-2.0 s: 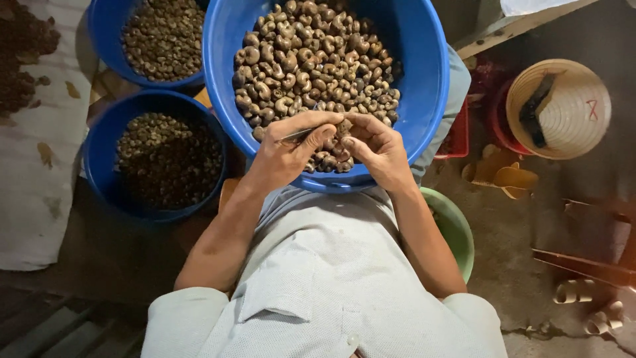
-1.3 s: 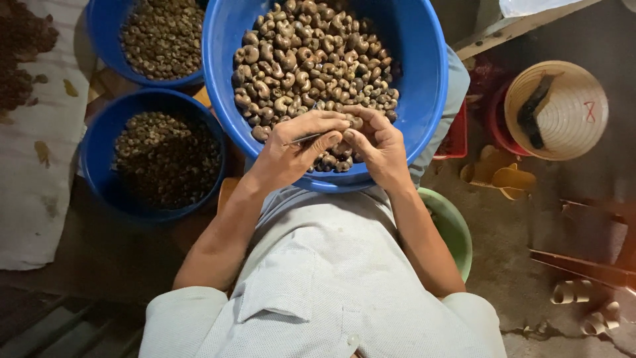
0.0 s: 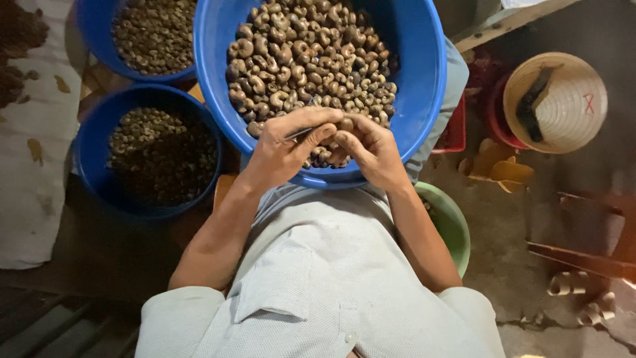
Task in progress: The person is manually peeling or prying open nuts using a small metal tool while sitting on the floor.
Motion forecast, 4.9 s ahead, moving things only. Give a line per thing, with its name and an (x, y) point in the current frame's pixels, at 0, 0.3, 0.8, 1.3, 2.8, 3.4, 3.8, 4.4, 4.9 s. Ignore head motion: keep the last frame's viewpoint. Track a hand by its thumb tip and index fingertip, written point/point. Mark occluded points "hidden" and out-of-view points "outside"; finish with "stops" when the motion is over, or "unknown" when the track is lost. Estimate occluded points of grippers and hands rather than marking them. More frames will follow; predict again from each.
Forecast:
small metal prying tool: (297, 134) (292, 126) (287, 124) (284, 119) (301, 131) (301, 134) stops
brown cashew nut: (345, 124) (462, 138) hidden hidden hidden hidden hidden hidden hidden
left hand: (330, 124)/(341, 110) (323, 115)/(333, 104) (322, 114)/(333, 99) (323, 108)/(330, 100) (334, 123)/(354, 110) (334, 127)/(345, 108) (334, 126)/(347, 110) (335, 133)/(347, 117) (331, 129)/(343, 112)
right hand: (340, 135)/(332, 122) (459, 138)/(464, 122) (425, 208)/(441, 213) (382, 155)/(377, 148) (360, 122)/(360, 103) (356, 128)/(360, 111) (354, 126)/(363, 111) (363, 125)/(361, 119) (365, 125)/(365, 112)

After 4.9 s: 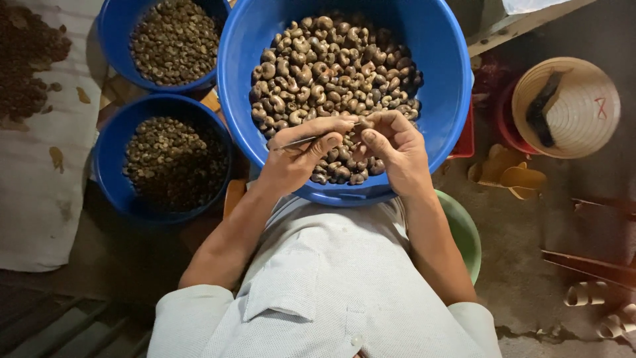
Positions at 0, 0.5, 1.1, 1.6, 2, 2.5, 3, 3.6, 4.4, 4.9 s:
left hand: (333, 137)/(345, 120) (341, 139)/(353, 123) (338, 138)/(351, 123) (339, 134)/(352, 121) (339, 137)/(351, 123) (329, 128)/(344, 116) (332, 129)/(340, 115) (335, 126)/(343, 115) (334, 134)/(350, 124) (338, 141)/(354, 130)
right hand: (367, 132)/(368, 120) (369, 131)/(368, 114) (365, 135)/(368, 124) (357, 135)/(367, 118) (359, 136)/(366, 120) (450, 197)/(456, 198) (428, 120)/(426, 106) (368, 132)/(364, 119) (359, 146)/(363, 124) (362, 148)/(366, 124)

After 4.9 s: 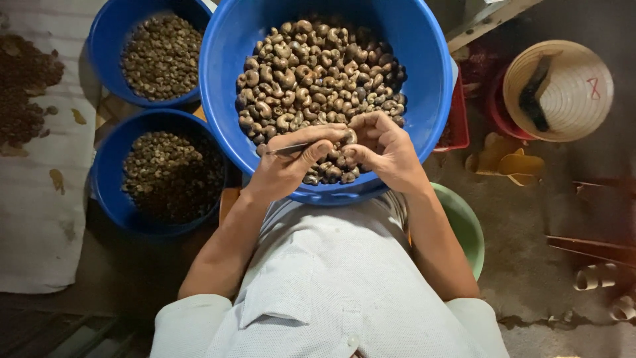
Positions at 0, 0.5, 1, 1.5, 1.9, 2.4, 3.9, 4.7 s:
small metal prying tool: (292, 149) (302, 156) (299, 152) (293, 151) (291, 152) (295, 153) (286, 140) (275, 136)
left hand: (324, 144)/(339, 131) (335, 151)/(348, 140) (332, 145)/(344, 132) (329, 143)/(340, 131) (328, 142)/(338, 132) (331, 146)/(341, 133) (322, 130)/(334, 123) (309, 124)/(320, 118)
right hand: (350, 149)/(352, 125) (344, 145)/(347, 124) (344, 150)/(347, 126) (342, 150)/(348, 127) (347, 148)/(350, 128) (347, 150)/(349, 131) (445, 193)/(458, 195) (347, 118)/(349, 108)

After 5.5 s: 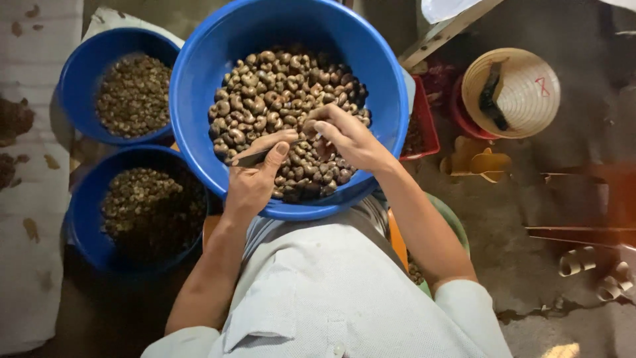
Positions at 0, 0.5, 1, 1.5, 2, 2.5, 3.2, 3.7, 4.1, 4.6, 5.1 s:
small metal prying tool: (253, 158) (257, 160) (259, 169) (259, 168) (260, 165) (265, 165) (265, 167) (253, 158) (256, 158) (228, 154) (231, 153)
brown cashew nut: (310, 127) (310, 144) (313, 146) (311, 149) (309, 151) (309, 155) (313, 154) hidden hidden hidden hidden
left hand: (282, 142)/(293, 132) (285, 148)/(298, 135) (292, 157)/(303, 145) (293, 155)/(304, 143) (292, 152)/(303, 141) (295, 155)/(305, 145) (294, 157)/(305, 144) (285, 148)/(293, 139) (286, 148)/(293, 137) (254, 136)/(254, 117) (251, 132)/(258, 115)
right hand: (322, 121)/(308, 117) (321, 150)/(322, 137) (317, 157)/(316, 132) (315, 160)/(314, 136) (312, 161)/(311, 144) (316, 159)/(310, 141) (316, 159)/(314, 144) (403, 178)/(413, 175) (410, 175)/(417, 168) (289, 164)/(263, 151) (279, 146)/(275, 132)

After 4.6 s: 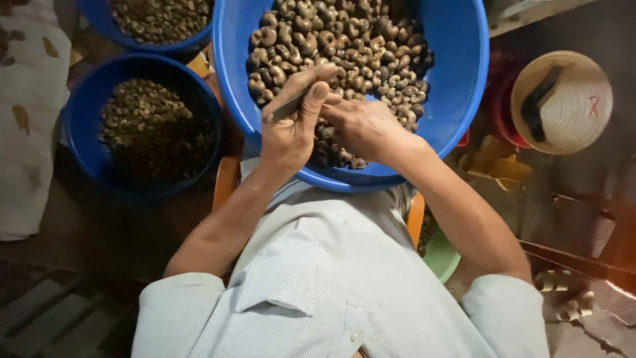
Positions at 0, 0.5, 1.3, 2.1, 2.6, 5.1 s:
small metal prying tool: (290, 105) (294, 105) (319, 125) (321, 126) (322, 127) (308, 121)
left hand: (326, 93)/(330, 69) (324, 87)/(338, 68) (357, 116)/(372, 102) (357, 122)/(372, 105) (359, 119)/(375, 103) (340, 119)/(342, 116)
right hand: (339, 131)/(316, 109) (337, 110)/(335, 92) (373, 126)/(369, 105) (377, 122)/(373, 97) (376, 131)/(372, 100) unknown

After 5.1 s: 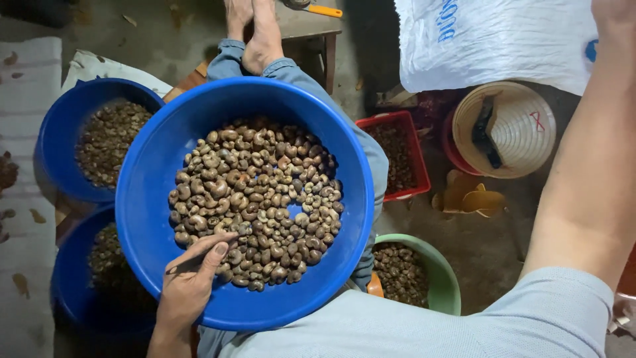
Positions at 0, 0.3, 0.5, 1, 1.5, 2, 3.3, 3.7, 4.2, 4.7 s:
small metal prying tool: (191, 264) (192, 262) (194, 265) (172, 281) (181, 278) (187, 270) (203, 303) (204, 305) (204, 302) (205, 298)
left hand: (224, 249)/(232, 240) (227, 249)/(235, 238) (232, 251)/(241, 240) (203, 256)/(217, 241) (211, 261)/(226, 245) (215, 255)/(229, 236) (230, 288)/(245, 265) (232, 289)/(245, 267) (231, 290)/(245, 269) (234, 284)/(248, 265)

